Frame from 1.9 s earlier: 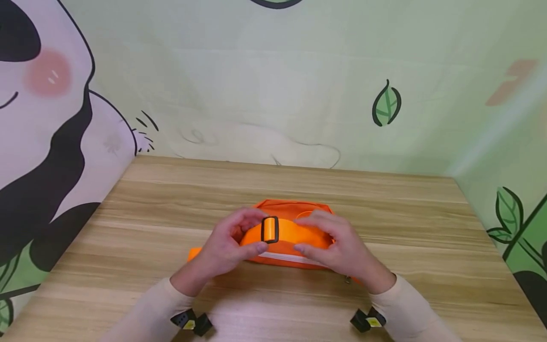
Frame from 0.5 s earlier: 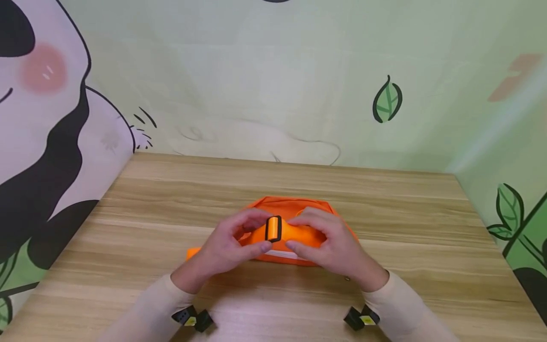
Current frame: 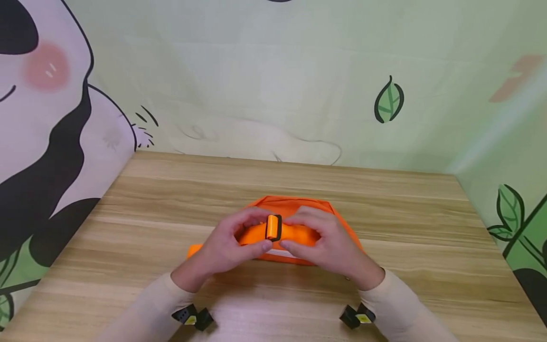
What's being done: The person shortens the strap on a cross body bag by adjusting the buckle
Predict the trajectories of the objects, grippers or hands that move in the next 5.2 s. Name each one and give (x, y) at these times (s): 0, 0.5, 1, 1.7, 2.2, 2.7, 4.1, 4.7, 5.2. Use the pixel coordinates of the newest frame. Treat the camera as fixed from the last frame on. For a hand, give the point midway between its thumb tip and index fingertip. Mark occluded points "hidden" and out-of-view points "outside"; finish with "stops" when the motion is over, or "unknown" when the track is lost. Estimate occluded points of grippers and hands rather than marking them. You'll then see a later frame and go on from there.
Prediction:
left hand: (271, 226) (270, 224) (263, 218) (269, 223) (271, 224) (260, 216) (259, 221) (262, 227) (264, 235)
right hand: (277, 231) (276, 231) (285, 231) (280, 231) (276, 234) (287, 231) (288, 229) (279, 230) (278, 232)

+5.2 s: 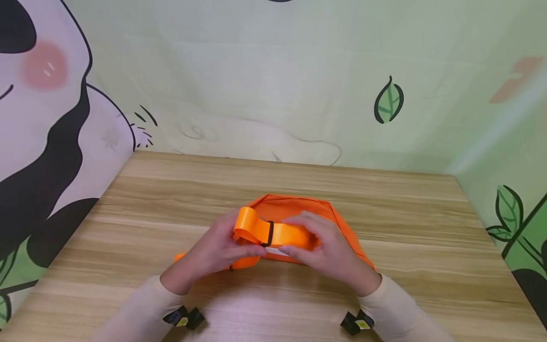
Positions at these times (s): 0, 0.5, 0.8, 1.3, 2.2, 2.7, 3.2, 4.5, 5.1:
left hand: (264, 235) (268, 238) (269, 238) (266, 240) (218, 236) (234, 235) (282, 230) (272, 223) (277, 227)
right hand: (277, 233) (274, 233) (274, 234) (279, 233) (292, 226) (292, 227) (287, 228) (290, 227) (283, 230)

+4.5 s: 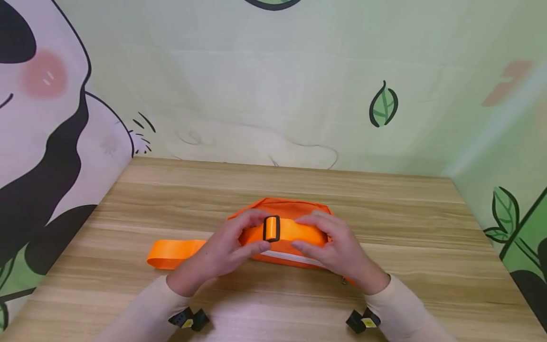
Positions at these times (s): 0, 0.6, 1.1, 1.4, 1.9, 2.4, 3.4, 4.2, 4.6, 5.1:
left hand: (269, 227) (274, 231) (271, 225) (264, 219) (273, 228) (270, 227) (265, 224) (270, 235) stops
right hand: (287, 231) (280, 233) (279, 232) (287, 228) (278, 234) (281, 234) (283, 229) (275, 233) stops

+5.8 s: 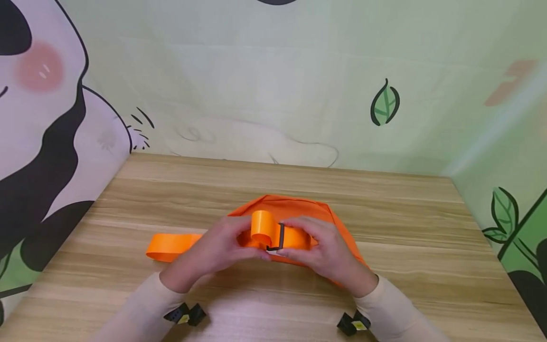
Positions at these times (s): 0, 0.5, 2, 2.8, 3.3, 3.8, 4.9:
left hand: (266, 241) (253, 240) (278, 229) (278, 231) (280, 233) (278, 230) (273, 226)
right hand: (277, 234) (281, 235) (290, 229) (289, 232) (281, 234) (281, 234) (286, 233)

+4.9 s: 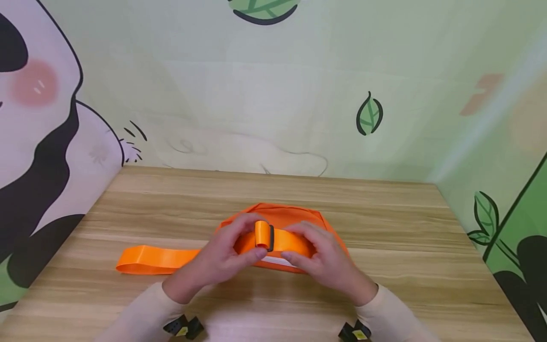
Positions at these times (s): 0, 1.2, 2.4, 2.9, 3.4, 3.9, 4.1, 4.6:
left hand: (265, 233) (263, 235) (264, 236) (264, 239) (267, 246) (265, 247) (260, 246) (223, 241)

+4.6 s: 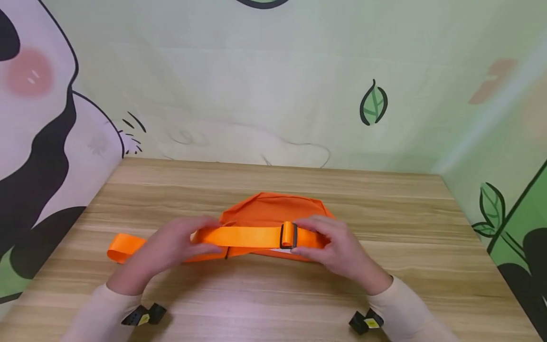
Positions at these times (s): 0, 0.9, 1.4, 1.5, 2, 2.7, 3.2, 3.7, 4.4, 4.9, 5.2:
left hand: (224, 234) (277, 235) (269, 231) (270, 230) (272, 229) (264, 222) (266, 223) (276, 232) (268, 228) (271, 237) (274, 240)
right hand: (288, 234) (284, 233) (290, 234) (290, 234) (282, 235) (288, 232) (283, 232) (276, 236) (287, 233) (280, 236) (277, 236)

